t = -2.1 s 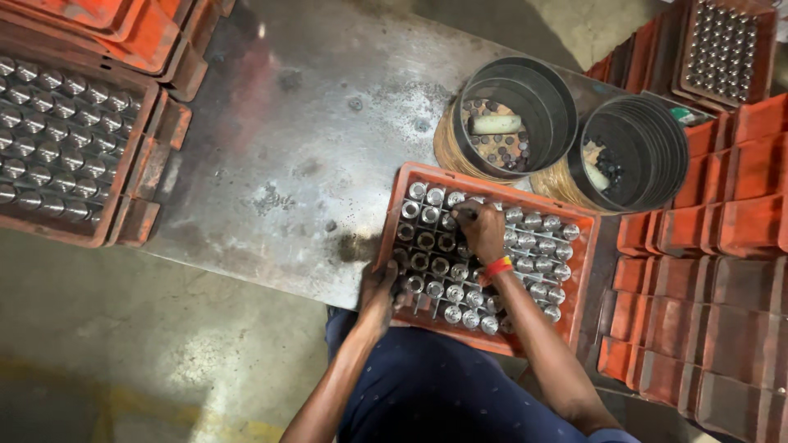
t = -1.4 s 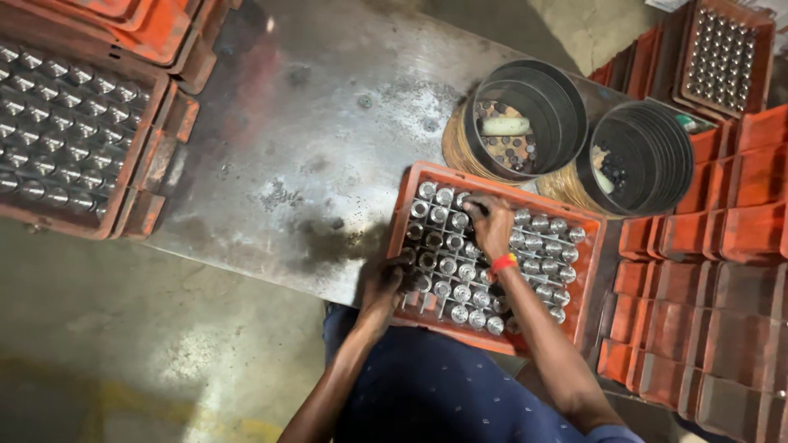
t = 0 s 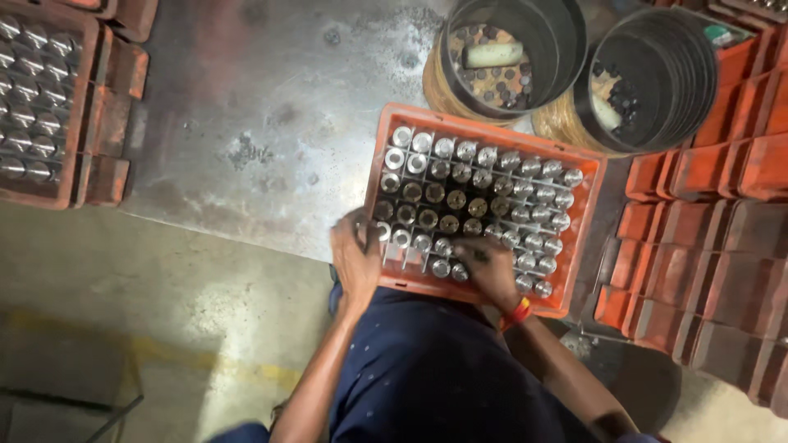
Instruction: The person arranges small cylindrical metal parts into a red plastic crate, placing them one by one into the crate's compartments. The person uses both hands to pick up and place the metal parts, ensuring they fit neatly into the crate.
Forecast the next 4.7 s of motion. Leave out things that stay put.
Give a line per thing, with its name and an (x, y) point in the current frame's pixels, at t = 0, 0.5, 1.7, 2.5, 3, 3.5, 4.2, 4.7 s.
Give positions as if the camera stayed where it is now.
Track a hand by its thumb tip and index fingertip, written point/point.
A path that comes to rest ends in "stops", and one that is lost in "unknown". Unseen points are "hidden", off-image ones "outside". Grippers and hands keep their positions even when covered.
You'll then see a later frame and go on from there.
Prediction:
handful of small dark metal parts: hidden (486, 79) (513, 53) (435, 234) (422, 252) (404, 254) stops
left hand: (372, 229)/(361, 213) (382, 183)/(354, 174) (371, 187)/(346, 185) (396, 222)/(407, 218) (420, 219)/(433, 228) (392, 224)/(403, 236) stops
right hand: (458, 246)/(457, 239) (468, 79)/(465, 61) (499, 34)/(488, 46) (437, 224)/(435, 220) (453, 228)/(459, 215) (437, 234)/(444, 225) (452, 241)/(455, 229) (458, 251)/(445, 235)

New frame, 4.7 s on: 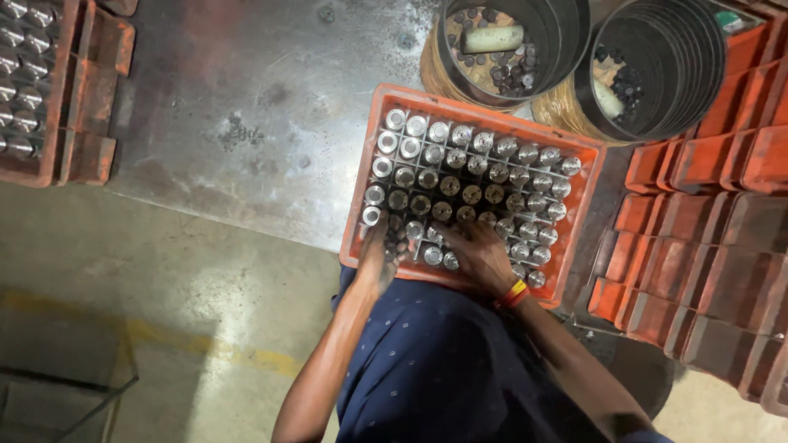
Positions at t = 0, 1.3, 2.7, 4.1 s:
handful of small dark metal parts: (395, 246) (405, 246) (418, 225) (405, 230)
left hand: (384, 215)/(395, 224) (405, 221)/(415, 228) (424, 211)/(430, 209) (396, 203)/(403, 210)
right hand: (452, 241)/(439, 224) (447, 215)/(454, 202) (427, 212)/(418, 200) (461, 114)/(468, 106)

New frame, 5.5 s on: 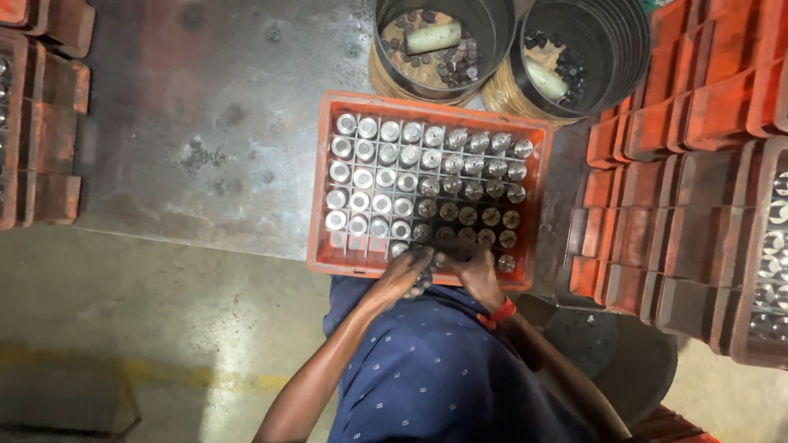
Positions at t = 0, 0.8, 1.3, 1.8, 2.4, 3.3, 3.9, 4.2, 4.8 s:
handful of small dark metal parts: (422, 276) (437, 258) (424, 257) (449, 256) (464, 264) (460, 257) hidden hidden hidden
left hand: (427, 251)/(430, 270) (440, 248)/(444, 245) (428, 236)/(436, 237) (442, 240)/(458, 239) (472, 260)/(477, 240) (418, 222)/(464, 221) (339, 246)/(379, 227) (326, 244)/(368, 226) (289, 223)/(324, 206)
right hand: (437, 251)/(438, 238) (456, 251)/(454, 239) (465, 253)/(462, 243) (496, 250)/(490, 240) (480, 264)/(472, 242) (475, 271)/(475, 245) (428, 231)/(422, 211) (429, 208)/(429, 197) (377, 50)/(374, 46)

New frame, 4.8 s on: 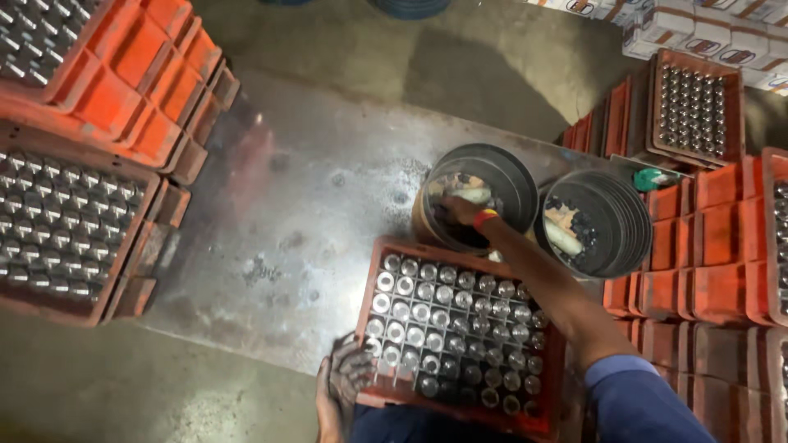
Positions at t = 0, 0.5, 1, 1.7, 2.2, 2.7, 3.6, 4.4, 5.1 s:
handful of small dark metal parts: hidden hidden (471, 210) (419, 352) (424, 380) (421, 383) (416, 388) (409, 372) (421, 366)
left hand: (325, 353)/(357, 338) (325, 352)/(358, 338) (323, 364)/(351, 345) (396, 331)/(423, 325) (415, 347)/(430, 352) (417, 358)/(428, 352) (412, 355)/(421, 361) (403, 340)/(414, 353) (424, 346)/(426, 349)
right hand: (419, 214)/(416, 207) (447, 200)/(440, 194) (458, 209)/(450, 192) (415, 315)/(413, 315) (466, 349)/(467, 341) (458, 346)/(462, 338) (459, 322)/(462, 315) (456, 333)/(456, 324) (427, 363)/(424, 338)

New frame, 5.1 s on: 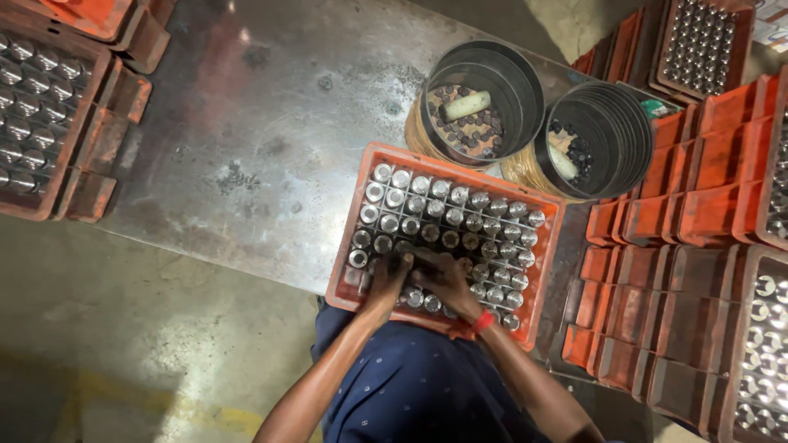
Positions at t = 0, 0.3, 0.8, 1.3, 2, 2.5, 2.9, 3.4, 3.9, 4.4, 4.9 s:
handful of small dark metal parts: (404, 273) (394, 278) (396, 281) (403, 299) (438, 306) (427, 309) (455, 314) (449, 315) (467, 317) (449, 311) (432, 303)
left hand: (409, 254)/(409, 259) (389, 252)/(399, 261) (393, 253)/(402, 263) (394, 277)/(409, 286) (442, 287)/(445, 287) (424, 287)/(434, 293) (463, 311)/(465, 291) (447, 291)/(460, 292) (472, 311)/(476, 296) (454, 292)/(462, 291) (435, 284)/(444, 280)
right hand: (412, 266)/(411, 243) (461, 211)/(463, 204) (463, 192)/(467, 187) (465, 289)/(464, 283) (444, 312)/(444, 297) (479, 313)/(475, 293) (473, 319)/(469, 302) (498, 293)/(497, 289) (493, 313)/(493, 302) (512, 293)/(520, 288) (472, 284)/(475, 274)

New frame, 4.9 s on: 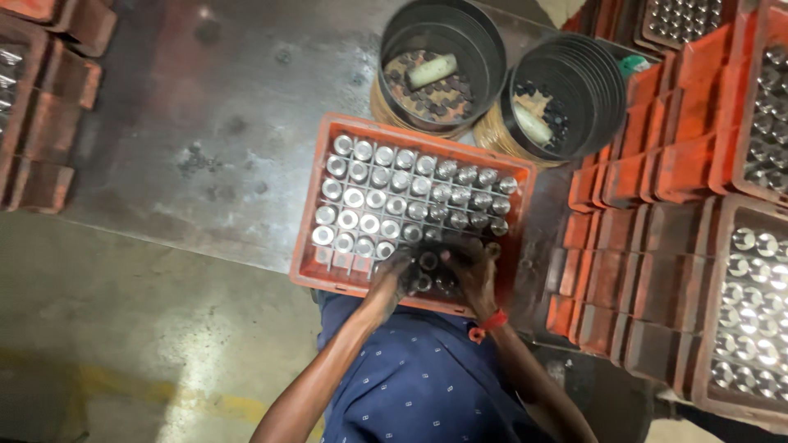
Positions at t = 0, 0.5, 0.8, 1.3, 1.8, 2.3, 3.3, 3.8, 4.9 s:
handful of small dark metal parts: (405, 276) (372, 259) (384, 259) hidden hidden hidden hidden hidden hidden
left hand: (407, 257)/(417, 251) (376, 245)/(382, 250) (393, 244)/(392, 248) (345, 215)/(384, 213) (357, 225)/(396, 228) (337, 218)/(377, 215) (343, 211)/(376, 208) (335, 213)/(373, 210) (342, 209)/(375, 207)
right hand: (442, 253)/(446, 242) (431, 228)/(436, 217) (402, 249)/(406, 234) (434, 197)/(439, 192) (422, 215)/(430, 199) (442, 175)/(445, 167) (420, 140)/(413, 128) (427, 136)/(425, 129) (457, 71)/(440, 78)

